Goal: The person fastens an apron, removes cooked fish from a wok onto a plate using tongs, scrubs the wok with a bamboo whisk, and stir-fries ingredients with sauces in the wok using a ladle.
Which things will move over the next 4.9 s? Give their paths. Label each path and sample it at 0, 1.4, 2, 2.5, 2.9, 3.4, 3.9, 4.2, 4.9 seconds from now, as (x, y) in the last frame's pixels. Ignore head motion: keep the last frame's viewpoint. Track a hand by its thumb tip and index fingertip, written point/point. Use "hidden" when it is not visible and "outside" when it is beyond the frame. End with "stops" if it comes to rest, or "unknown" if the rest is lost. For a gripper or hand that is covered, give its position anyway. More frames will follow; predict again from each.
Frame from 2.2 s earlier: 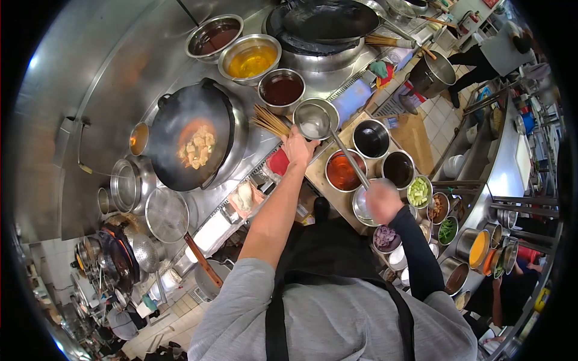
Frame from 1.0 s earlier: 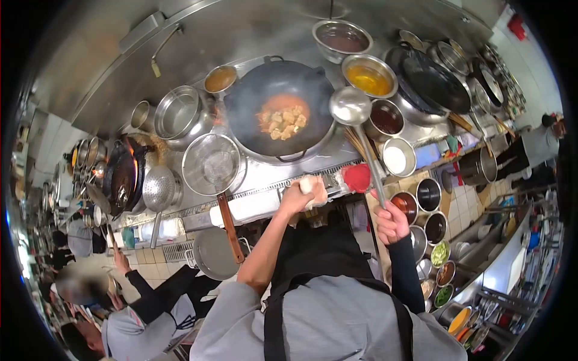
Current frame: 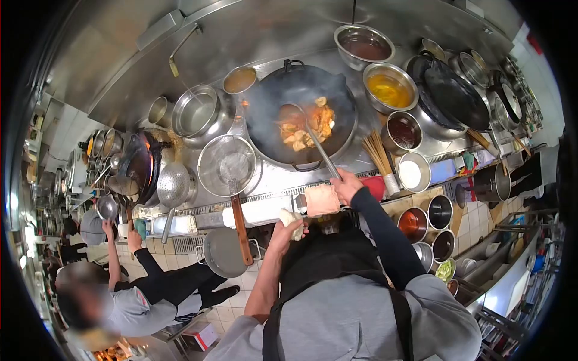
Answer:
long-handled steel ladle: (308, 129) (332, 125) (261, 68) (216, 87) (237, 52) (330, 54) (378, 134) (388, 144) (425, 193)
small white cloth: (291, 222) (297, 172) (297, 167) (272, 244) (267, 224) (294, 211) (311, 210) (312, 208) (415, 199)
stir-fry pieces in orange sauce: (309, 126) (303, 127) (293, 124) (300, 124) stops
left hand: (300, 221)/(301, 219) (309, 168)/(309, 170) (306, 160)/(308, 165) (284, 244)/(278, 233) (279, 225)/(274, 214) (305, 215)/(302, 202) (322, 215)/(318, 201) (324, 212)/(318, 200) (408, 208)/(407, 188)
right hand: (335, 182)/(337, 175) (352, 196)/(353, 183) (284, 114)/(285, 117) (235, 84)/(240, 83) (263, 73)/(267, 76) (355, 114)/(359, 106) (380, 218)/(379, 212) (382, 228)/(384, 221) (408, 254)/(416, 247)

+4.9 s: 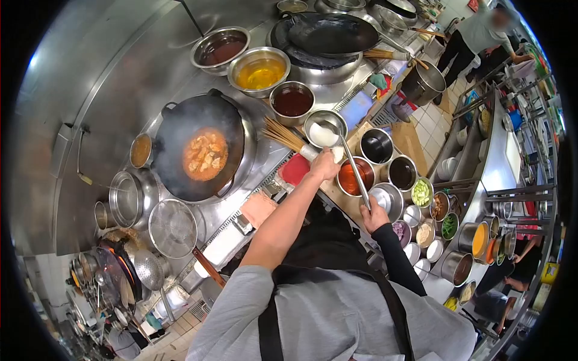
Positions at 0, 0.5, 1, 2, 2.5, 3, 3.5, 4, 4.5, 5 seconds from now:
long-handled steel ladle: (343, 143) (345, 141) (321, 126) (193, 151) (208, 154) (209, 155) (202, 169) (201, 172) (202, 179) (208, 178)
black wok with loop handles: (200, 148) (200, 148) (200, 148) (200, 148) (200, 148) (200, 148) (201, 156) (209, 173) (200, 168) (199, 165)
small white cloth: (337, 154) (335, 160) (262, 227) (237, 249) (235, 248) (220, 219) (220, 205) (247, 228) (231, 219) (224, 211)
stir-fry pieces in orange sauce: (205, 154) (205, 154) (205, 154) (205, 154) (209, 158) (204, 148) (206, 165) (186, 146) (193, 158) (200, 162)
left hand: (337, 166)/(325, 149) (339, 173)/(332, 160) (272, 227)/(270, 223) (243, 245)/(243, 241) (235, 242)/(241, 237) (204, 212)/(219, 209) (224, 194)/(227, 194) (252, 217)/(257, 212) (236, 210)/(240, 205) (230, 202)/(233, 201)
right hand: (364, 207)/(369, 195) (372, 204)/(367, 201) (354, 206)/(348, 198) (250, 189)/(251, 179) (255, 179)/(259, 171) (261, 180)/(260, 167) (272, 197)/(265, 183) (272, 190)/(264, 176) stops

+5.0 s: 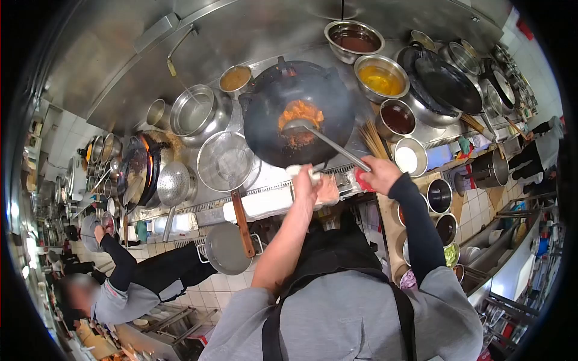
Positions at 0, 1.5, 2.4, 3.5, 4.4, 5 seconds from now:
long-handled steel ladle: (316, 133) (386, 72) (320, 138) (322, 130) (333, 145) (314, 115)
black wok with loop handles: (299, 120) (298, 104) (299, 119) (295, 116) (292, 143) (289, 132)
small white cloth: (299, 171) (287, 213) (299, 164) (292, 165) (303, 199) (294, 189)
stir-fry pieces in orange sauce: (301, 117) (297, 108) (302, 120) (294, 117) (292, 98) (281, 102)
left hand: (310, 167)/(311, 168) (291, 204)/(298, 206) (304, 157)/(307, 159) (301, 160)/(302, 162) (315, 194)/(317, 193) (303, 182)/(303, 179)
right hand: (364, 175)/(364, 163) (394, 131)/(399, 124) (377, 182)/(374, 170) (371, 187)/(370, 170) (351, 175)/(353, 161) (363, 183)/(364, 175)

